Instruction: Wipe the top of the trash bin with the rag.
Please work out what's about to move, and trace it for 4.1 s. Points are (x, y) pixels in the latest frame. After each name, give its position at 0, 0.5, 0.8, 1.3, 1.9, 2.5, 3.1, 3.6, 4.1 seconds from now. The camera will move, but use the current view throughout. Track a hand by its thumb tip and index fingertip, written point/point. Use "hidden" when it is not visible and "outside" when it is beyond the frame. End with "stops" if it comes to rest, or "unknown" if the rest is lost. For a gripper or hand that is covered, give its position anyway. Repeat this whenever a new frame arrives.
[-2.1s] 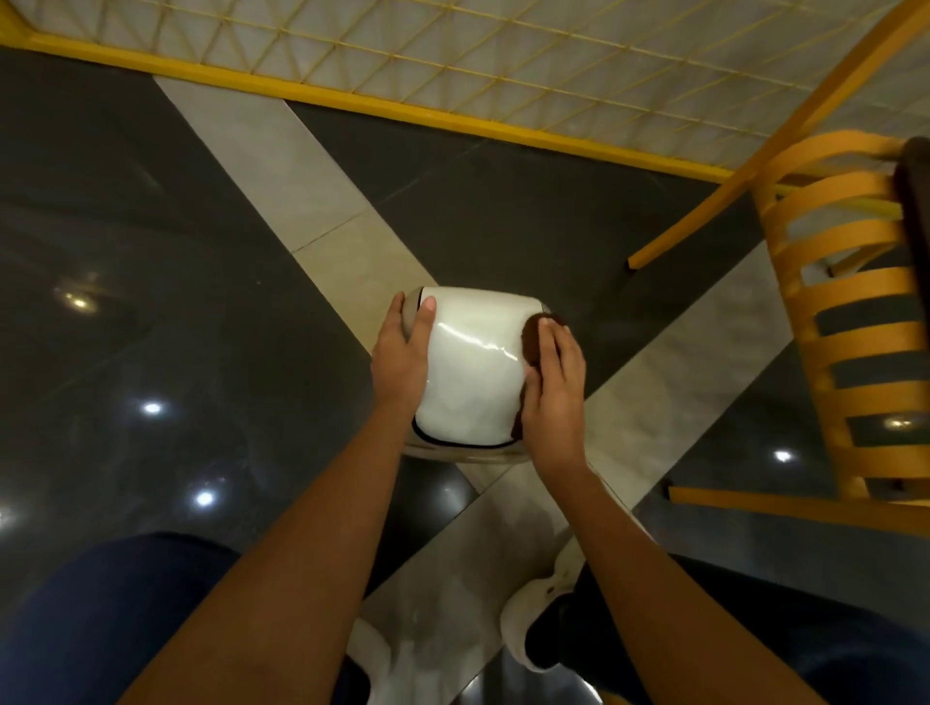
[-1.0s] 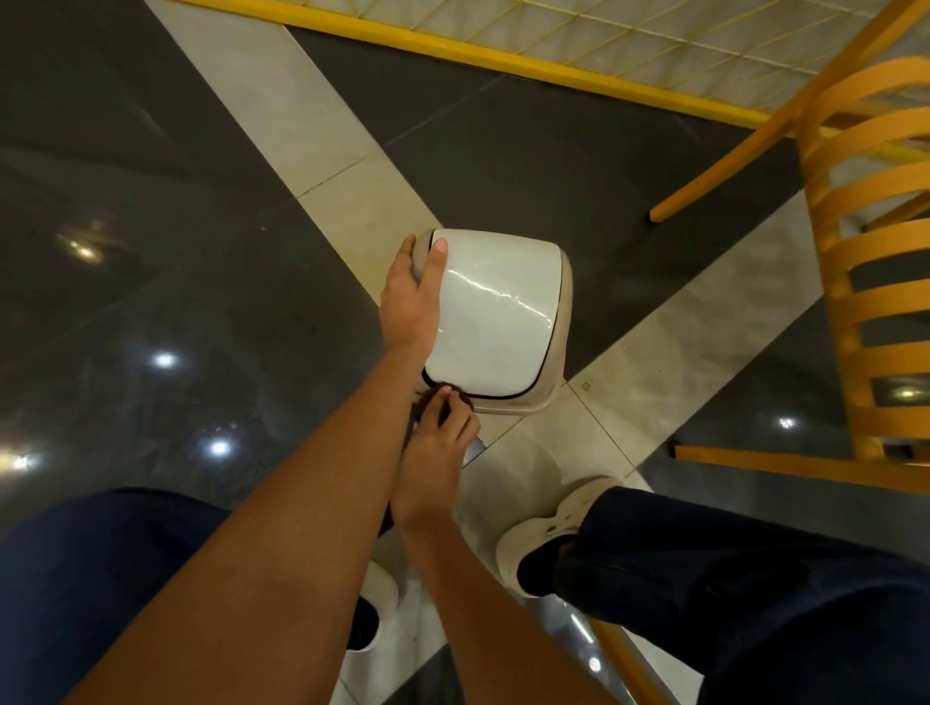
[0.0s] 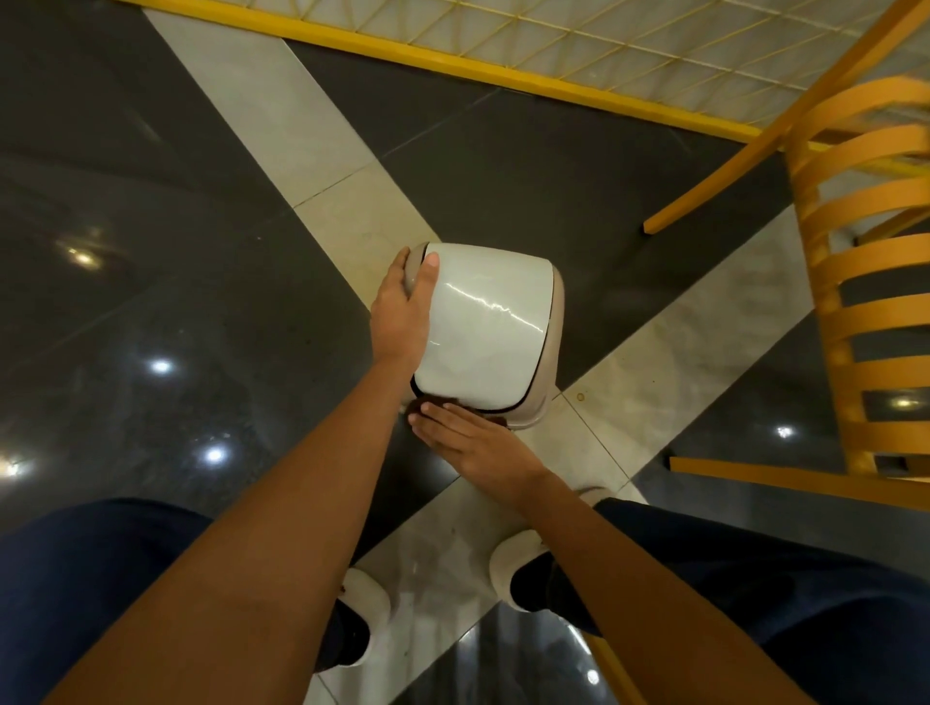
dark brown rag: (458, 413) (454, 414) (507, 427) (533, 333) (527, 401) (488, 265) (460, 272) (466, 253) (421, 270)
left hand: (430, 255)/(404, 245) (431, 258)/(407, 246) (429, 257)/(409, 246) (429, 258)/(408, 246) (429, 260)/(409, 247) (427, 260)/(407, 250) (422, 262)/(412, 248) (507, 240)/(480, 227) (421, 222)/(432, 224)
right hand: (472, 464)/(420, 433) (460, 479)/(420, 437) (518, 475)/(478, 426) (539, 311)/(561, 280) (552, 369)/(565, 350) (458, 232)/(465, 230) (431, 213)/(438, 234) (521, 250)/(515, 258) (523, 254)/(517, 259)

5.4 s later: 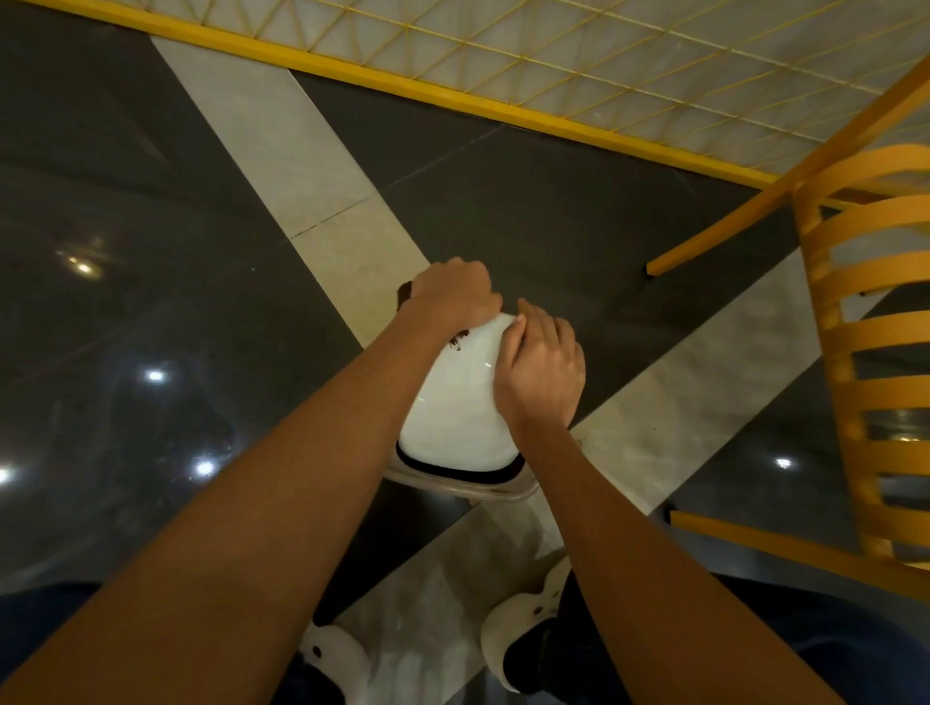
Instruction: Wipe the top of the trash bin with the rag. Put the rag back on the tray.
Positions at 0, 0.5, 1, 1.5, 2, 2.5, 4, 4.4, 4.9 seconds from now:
dark brown rag: (433, 308) (423, 318) (461, 325) (359, 294) (413, 252) (556, 288) outside outside outside
left hand: (497, 287)/(477, 300) (472, 281)/(462, 293) (531, 308)/(528, 315) (348, 238)/(367, 245) (400, 159)/(449, 177) (418, 127)/(525, 268) outside outside outside
right hand: (521, 317)/(522, 305) (535, 321)/(559, 283) (541, 323)/(574, 278) (537, 315)/(558, 280) (437, 227)/(430, 199) (627, 200)/(647, 194) outside outside outside

